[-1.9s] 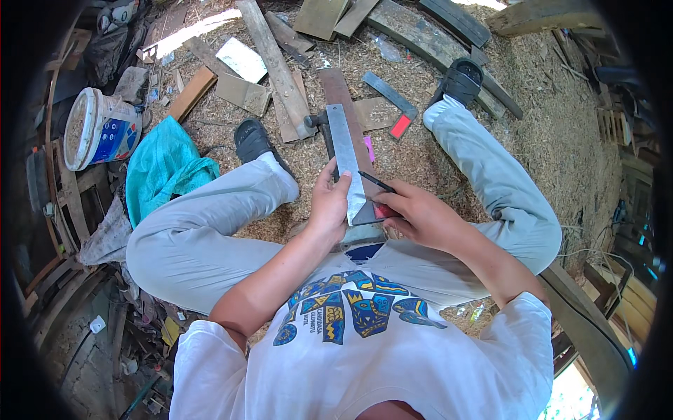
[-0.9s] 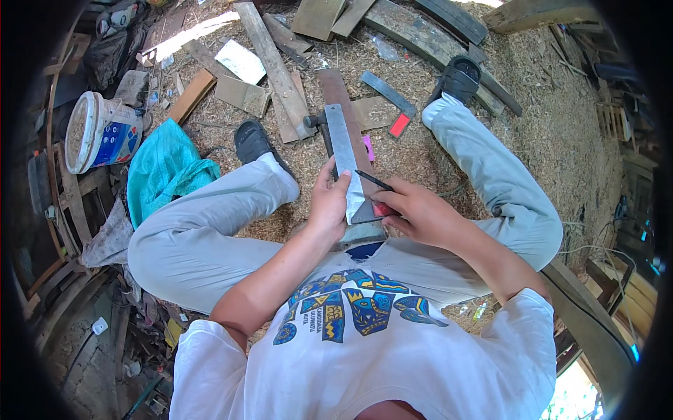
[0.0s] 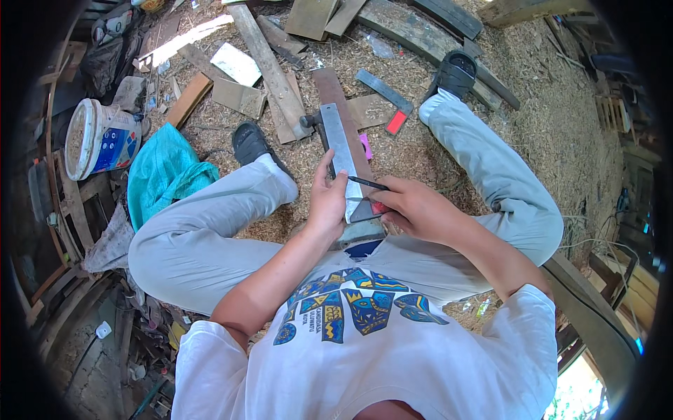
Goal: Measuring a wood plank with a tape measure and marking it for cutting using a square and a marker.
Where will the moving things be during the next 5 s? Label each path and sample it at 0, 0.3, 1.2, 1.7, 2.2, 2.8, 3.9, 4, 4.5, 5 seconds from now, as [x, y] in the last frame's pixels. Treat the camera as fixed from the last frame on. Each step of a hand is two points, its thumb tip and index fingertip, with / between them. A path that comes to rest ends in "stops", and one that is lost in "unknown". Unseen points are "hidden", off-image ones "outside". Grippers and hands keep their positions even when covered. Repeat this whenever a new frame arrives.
black marker pen: [370, 184] [371, 184] [371, 180] [372, 181] [376, 177] [395, 171] [374, 171] stops
left hand: [346, 170]/[334, 150] [346, 169]/[336, 148] [348, 169]/[336, 149] [349, 169]/[337, 148] [348, 167]/[328, 150] [346, 169]/[351, 169] stops
right hand: [390, 215]/[374, 195] [391, 215]/[373, 195] [387, 217]/[371, 196] [387, 215]/[371, 192] [387, 215]/[374, 193] [378, 216]/[379, 180] [374, 224]/[380, 200] stops

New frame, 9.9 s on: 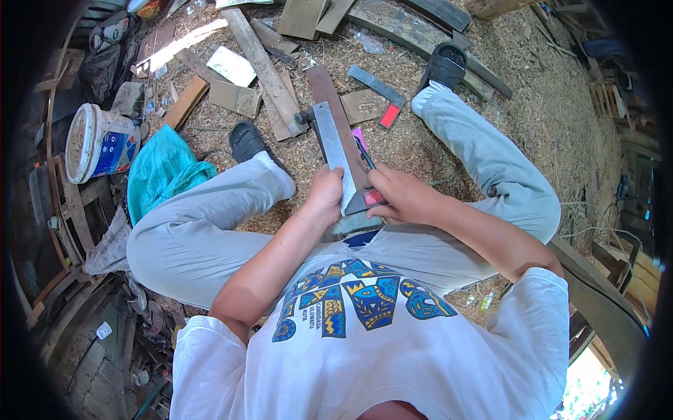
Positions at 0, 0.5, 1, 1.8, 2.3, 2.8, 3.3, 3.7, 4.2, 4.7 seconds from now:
black marker pen: [366, 156] [366, 157] [365, 157] [365, 158] [386, 151] [363, 105] [353, 101] [349, 106] stops
left hand: [342, 162]/[351, 160] [342, 163]/[351, 159] [343, 164]/[351, 159] [343, 164]/[352, 160] [342, 164]/[350, 160] [344, 166]/[333, 134] stops
right hand: [370, 215]/[378, 184] [371, 214]/[379, 184] [372, 215]/[379, 185] [371, 214]/[377, 184] [373, 189]/[376, 160] [353, 99]/[346, 105] [344, 101]/[344, 102] [341, 108]/[342, 111] stops

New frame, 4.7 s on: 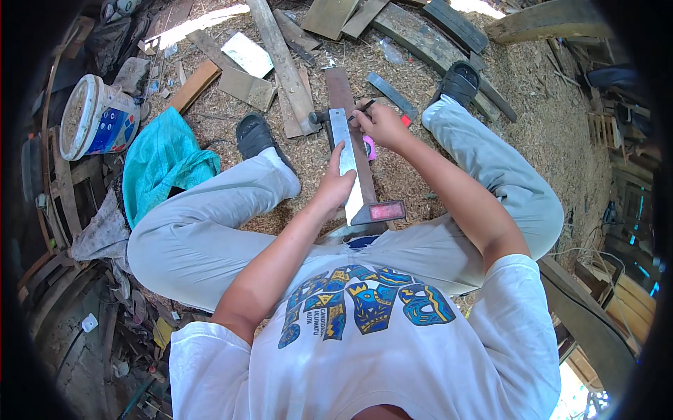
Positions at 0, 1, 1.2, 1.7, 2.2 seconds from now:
black marker pen: [361, 111] [364, 113] [364, 119] [379, 167] [380, 182]
right hand: [354, 110]/[355, 118] [355, 116]/[359, 121] [357, 120]/[361, 123] [371, 172]/[379, 176] [371, 186]/[375, 185]

